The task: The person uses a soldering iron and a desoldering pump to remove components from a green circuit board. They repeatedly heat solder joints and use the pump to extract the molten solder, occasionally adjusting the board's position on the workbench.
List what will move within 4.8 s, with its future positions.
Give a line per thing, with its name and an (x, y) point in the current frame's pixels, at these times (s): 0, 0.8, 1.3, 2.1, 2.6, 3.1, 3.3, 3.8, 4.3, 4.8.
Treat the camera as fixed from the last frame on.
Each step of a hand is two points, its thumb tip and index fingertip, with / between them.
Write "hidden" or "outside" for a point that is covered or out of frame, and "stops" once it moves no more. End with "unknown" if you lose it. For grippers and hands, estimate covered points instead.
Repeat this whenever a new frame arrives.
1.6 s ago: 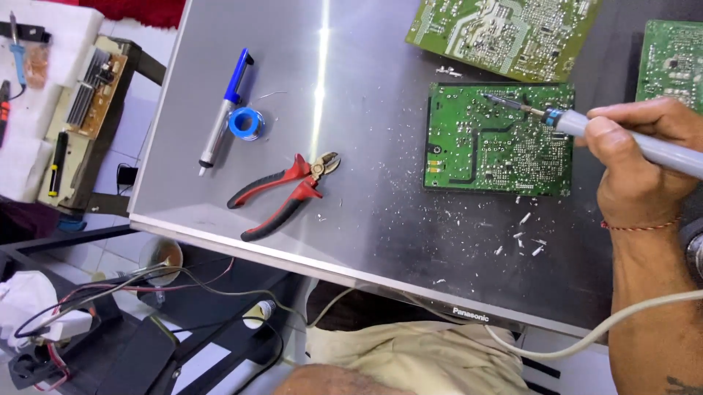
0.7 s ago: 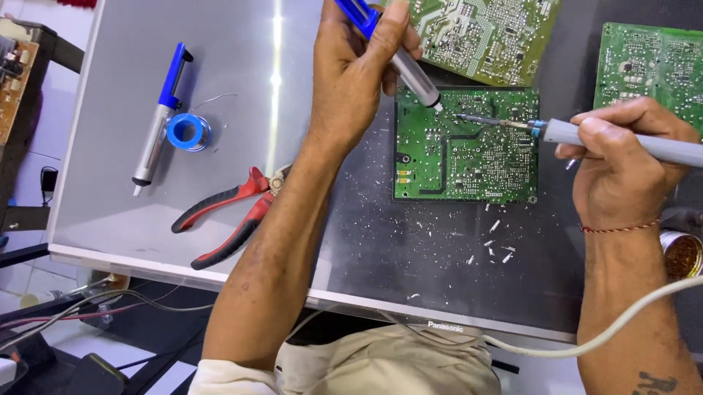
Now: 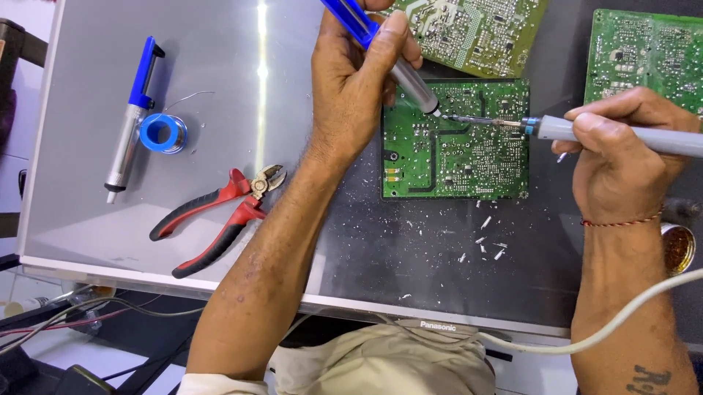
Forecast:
grey soldering iron: (604, 134) (605, 136) (604, 136) (606, 137) (607, 135) (591, 156) (557, 194) stops
right hand: (581, 122)/(577, 113) (580, 120)/(574, 111) (577, 122)/(573, 112) (577, 120)/(573, 111) (579, 122)/(573, 111) (563, 143)/(562, 128) (539, 174)/(544, 158) (546, 180)/(550, 165) (545, 178)/(547, 161) (542, 179)/(545, 161)

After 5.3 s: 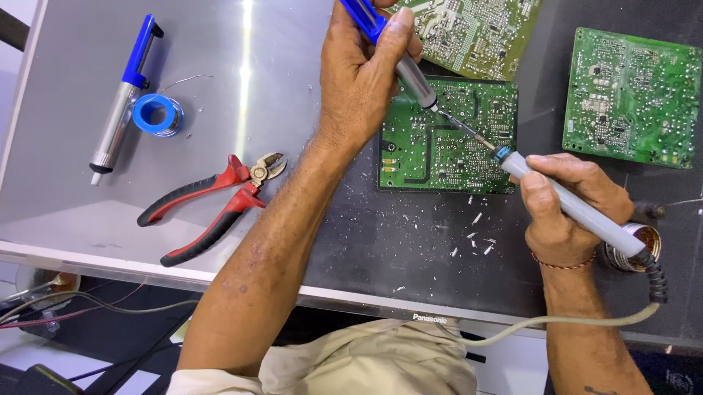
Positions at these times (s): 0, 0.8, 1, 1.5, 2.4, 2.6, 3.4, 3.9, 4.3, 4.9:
blue and silver desoldering pump: (388, 43) (388, 43) (388, 43) (389, 44) (388, 43) (387, 43) (387, 43) (388, 42) (388, 45) (361, 17)
left hand: (400, 19)/(395, 5) (400, 19)/(395, 4) (400, 20)/(395, 7) (401, 18)/(394, 9) (401, 19)/(394, 9) (400, 19)/(393, 11) (402, 18)/(392, 11) (403, 19)/(394, 8) (403, 19)/(394, 17) outside

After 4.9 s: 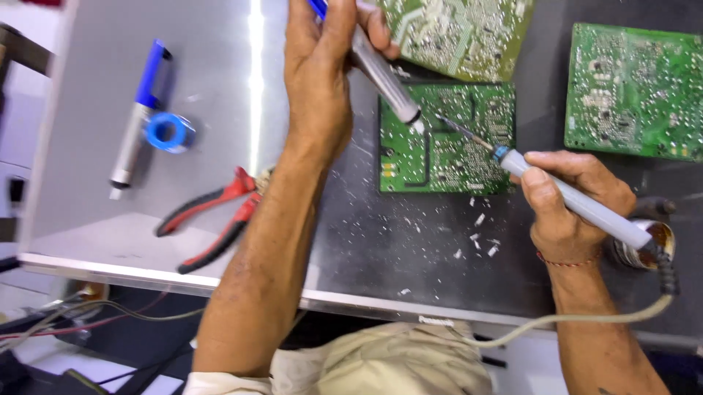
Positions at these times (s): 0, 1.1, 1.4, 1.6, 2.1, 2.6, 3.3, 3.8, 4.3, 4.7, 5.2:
blue and silver desoldering pump: (351, 38) (348, 77) (349, 66) (370, 66) (385, 67) (395, 71) (400, 73) (396, 72) (377, 65) (386, 71) (386, 70)
left hand: outside (354, 41)/(371, 54) (350, 31)/(363, 49) (354, 35)/(360, 66) (391, 40)/(384, 42) (405, 48)/(393, 30) (413, 51)/(397, 28) (402, 46)/(394, 41) (380, 40)/(373, 37) (395, 46)/(385, 39) (397, 46)/(385, 39)

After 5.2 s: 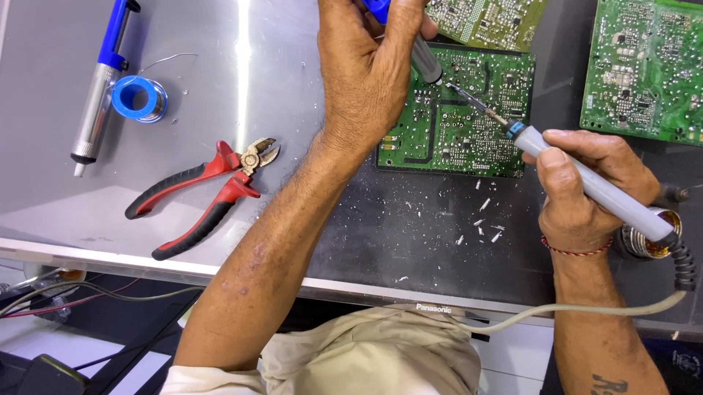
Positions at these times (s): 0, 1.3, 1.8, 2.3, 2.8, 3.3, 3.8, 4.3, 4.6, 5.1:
grey soldering iron: (560, 167) (561, 167) (561, 167) (561, 167) (559, 168) (559, 166) (560, 166) (560, 167) (562, 166) (581, 170)
blue and silver desoldering pump: (397, 24) (348, 18) (309, 39) (364, 4) (386, 21) (402, 22) (405, 20) (410, 24) (414, 23) (416, 27)
left hand: outside outside/(355, 2) outside/(306, 15) outside outside outside outside outside outside (430, 1)/outside
right hand: (554, 150)/(554, 135) (557, 150)/(554, 134) (557, 151)/(555, 136) (555, 151)/(555, 136) (552, 152)/(555, 136) (553, 150)/(554, 133) (553, 150)/(554, 134) (555, 151)/(555, 136) (555, 150)/(556, 136) (577, 154)/(573, 138)

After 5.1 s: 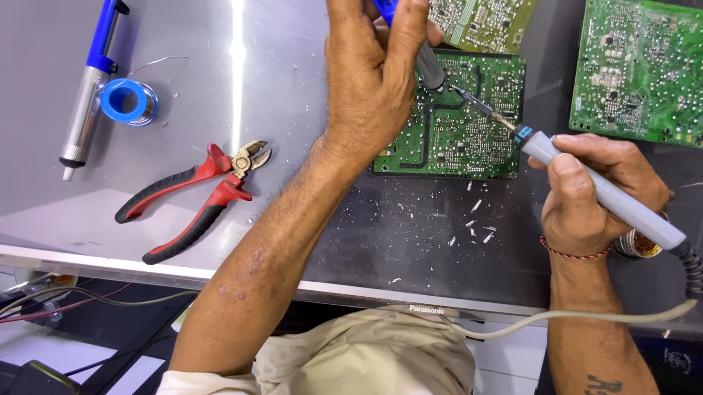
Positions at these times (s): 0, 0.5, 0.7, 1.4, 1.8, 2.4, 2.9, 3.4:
grey soldering iron: (570, 172) (561, 171) (558, 168) stops
blue and silver desoldering pump: (405, 31) (344, 0) (350, 5) (361, 11) (358, 3) (310, 5) (288, 29) outside
left hand: (418, 5)/outside outside outside outside outside outside outside outside
right hand: (566, 156)/(563, 140) (556, 154)/(558, 138) (553, 151)/(553, 134) stops

